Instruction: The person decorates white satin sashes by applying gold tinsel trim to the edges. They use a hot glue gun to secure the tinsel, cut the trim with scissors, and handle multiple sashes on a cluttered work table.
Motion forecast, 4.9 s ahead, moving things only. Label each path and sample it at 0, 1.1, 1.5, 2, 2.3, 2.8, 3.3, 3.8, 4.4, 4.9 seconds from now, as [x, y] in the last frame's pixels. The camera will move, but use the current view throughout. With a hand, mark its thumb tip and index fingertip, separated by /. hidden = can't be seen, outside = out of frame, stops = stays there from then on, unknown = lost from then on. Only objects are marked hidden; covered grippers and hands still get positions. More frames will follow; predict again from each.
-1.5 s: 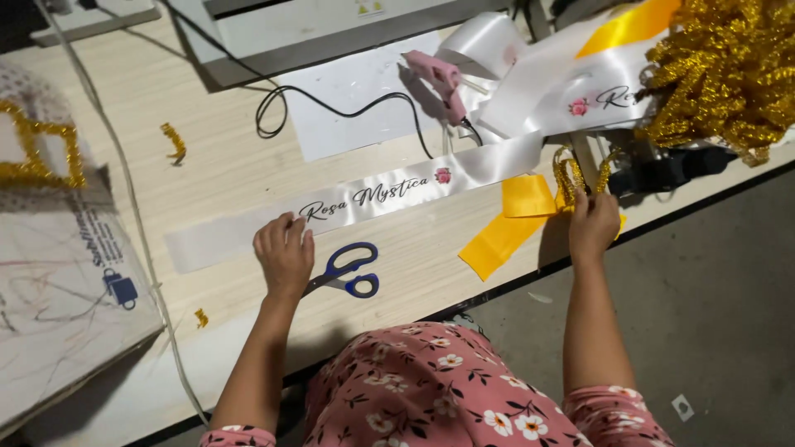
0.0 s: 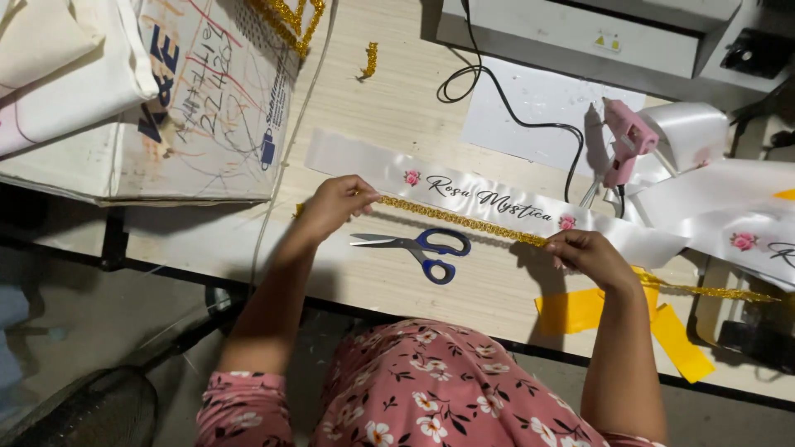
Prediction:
long gold tinsel trim strip: [522, 237] [513, 230] [509, 244] [507, 250] [510, 244] [515, 236] [515, 234] [512, 244] stops
left hand: [376, 197]/[377, 200] [354, 193]/[361, 190] [345, 185]/[355, 185] [339, 183]/[343, 186] [341, 187]/[345, 186] [323, 181]/[322, 176] [322, 181]/[320, 175] [323, 187]/[318, 180] [326, 187]/[322, 177] [333, 189]/[330, 186]
right hand: [554, 246]/[549, 252] [583, 253]/[578, 250] [565, 259]/[558, 266] [542, 260]/[538, 271] [541, 262]/[540, 260] [576, 262]/[575, 259] [601, 259]/[602, 264] [601, 257]/[611, 256] [621, 168]/[655, 155] [638, 162]/[650, 165]

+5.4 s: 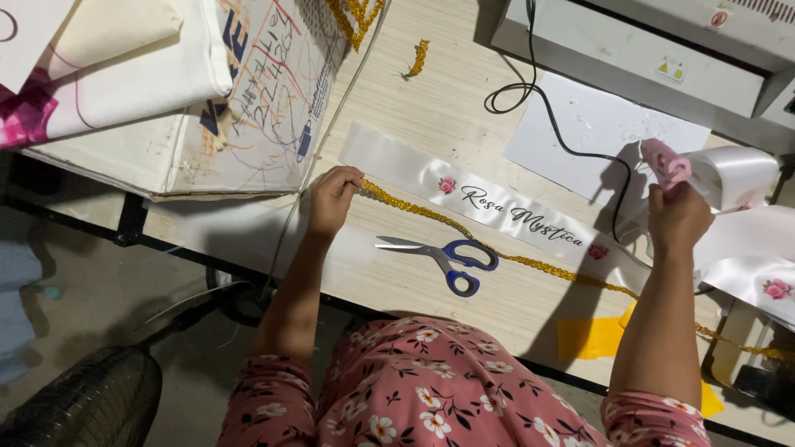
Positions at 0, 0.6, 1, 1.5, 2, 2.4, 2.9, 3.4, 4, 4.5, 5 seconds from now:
pink hot glue gun: [667, 165] [690, 167] [684, 151] [744, 168] [708, 171] [726, 173] [743, 176] [615, 96] [519, 107] [402, 128] [387, 145]
left hand: [351, 184]/[357, 183] [345, 177]/[343, 175] [346, 180]/[344, 174] [365, 186]/[367, 181] [447, 206]/[453, 199] [498, 195]/[508, 184] [485, 189]/[497, 178] [384, 189]/[385, 185] [392, 196]/[389, 189] stops
right hand: [657, 190]/[674, 186] [668, 193]/[671, 172] [664, 169]/[669, 163] [743, 174]/[711, 162] [668, 185]/[672, 163] [680, 187]/[677, 167] [704, 197]/[717, 178] [611, 125]/[603, 100] [547, 129]/[536, 117] [436, 134]/[436, 137] [424, 148]/[423, 148]

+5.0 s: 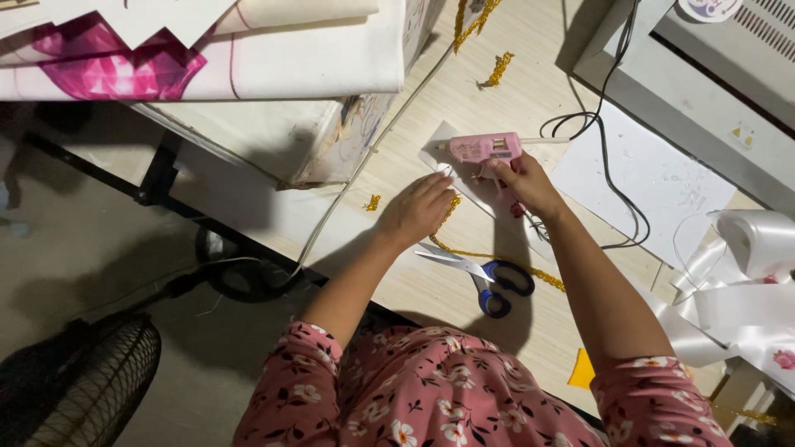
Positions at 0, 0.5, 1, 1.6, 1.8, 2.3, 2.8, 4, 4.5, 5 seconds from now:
pink hot glue gun: [486, 150] [471, 152] [468, 146] [466, 145] [469, 147] [479, 153] [493, 163] [518, 182] [531, 197] [714, 237]
left hand: [446, 203]/[449, 189] [436, 136]/[424, 117] [436, 141]/[424, 115] [434, 139]/[426, 114] [434, 141]/[424, 115] [432, 141]/[420, 113] [428, 143]/[415, 114] [424, 144]/[412, 121] [417, 145]/[405, 121] [418, 139]/[406, 128]
right hand: [493, 160]/[487, 159] [478, 164]/[477, 162] [472, 162]/[479, 162] [469, 160]/[476, 161] [473, 162]/[480, 165] [482, 167]/[486, 170] [492, 179]/[496, 186] [509, 201]/[513, 203] [511, 218]/[521, 218] [668, 249]/[667, 246]

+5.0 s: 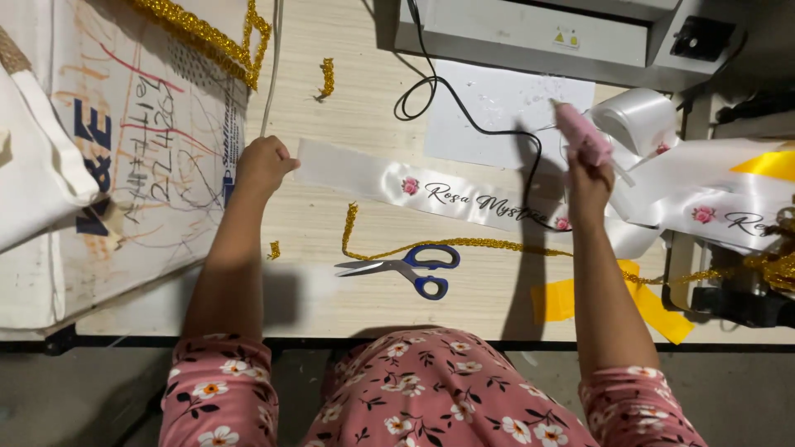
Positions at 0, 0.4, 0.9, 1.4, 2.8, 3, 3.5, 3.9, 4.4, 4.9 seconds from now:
long gold tinsel trim strip: [484, 243] [484, 243] [463, 239] [471, 243] [472, 228] [472, 227] [473, 229] stops
pink hot glue gun: [583, 135] [574, 129] [476, 162] stops
left hand: [298, 167]/[280, 163] [297, 175]/[295, 174] [331, 211]/[323, 211] [291, 198]/[280, 187] [281, 182]/[277, 182] [280, 182]/[275, 180] [281, 182]/[275, 180] [282, 180]/[278, 170] [282, 182]/[278, 171] [265, 177]/[264, 166]
right hand: [566, 155]/[565, 152] [568, 155]/[580, 149] [342, 262]/[345, 232] [365, 210]/[363, 212] [374, 201]/[378, 199] [372, 201]/[378, 199] [371, 199]/[381, 194] [371, 198]/[380, 194] [374, 198]/[380, 194] [381, 203]/[369, 195]

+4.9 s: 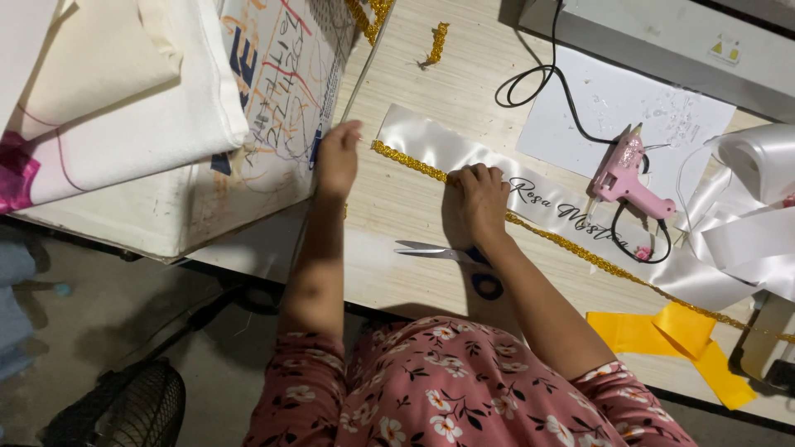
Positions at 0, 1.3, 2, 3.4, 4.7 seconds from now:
left hand: [358, 135]/[360, 123] [412, 198]/[402, 158] [393, 183]/[390, 180] [395, 169]/[395, 149] [393, 151]/[392, 148]
right hand: [463, 188]/[454, 177] [473, 196]/[464, 178] [437, 200]/[427, 182] [461, 170]/[455, 165] [447, 203]/[441, 191]

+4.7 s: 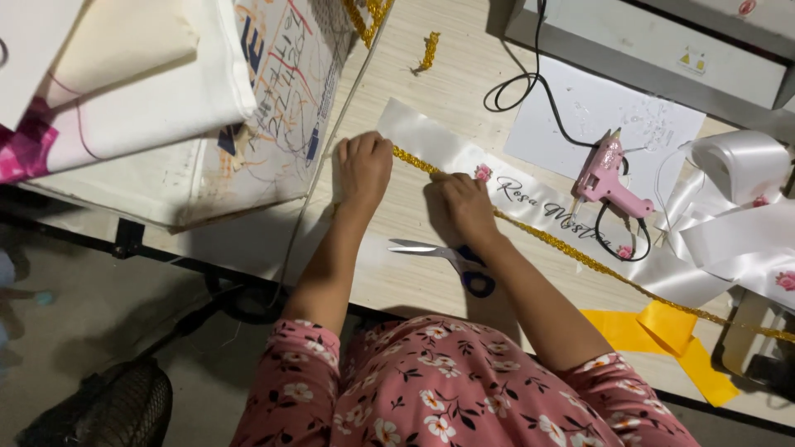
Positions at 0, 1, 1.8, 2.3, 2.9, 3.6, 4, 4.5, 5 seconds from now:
long gold tinsel trim strip: [544, 237] [543, 235] [515, 261] [553, 286] [533, 289] [477, 254] [492, 266] [485, 264] [487, 259]
pink hot glue gun: [605, 175] [605, 175] [605, 175] [605, 175] [605, 175] [605, 175] [601, 174] [655, 157] [735, 141]
left hand: [388, 148]/[387, 144] [388, 147]/[385, 141] [366, 156]/[363, 143] [373, 136]/[371, 128] [436, 188]/[418, 193] [432, 166]/[425, 164] [432, 167]/[431, 164] [421, 175]/[433, 164] [417, 169]/[429, 160]
right hand: [441, 199]/[435, 187] [577, 257]/[585, 251] [430, 239]/[434, 233] [459, 210]/[471, 192] [424, 231]/[416, 219] [499, 206]/[497, 191] [602, 204]/[625, 173] [637, 176]/[640, 174] [695, 166]/[698, 156]

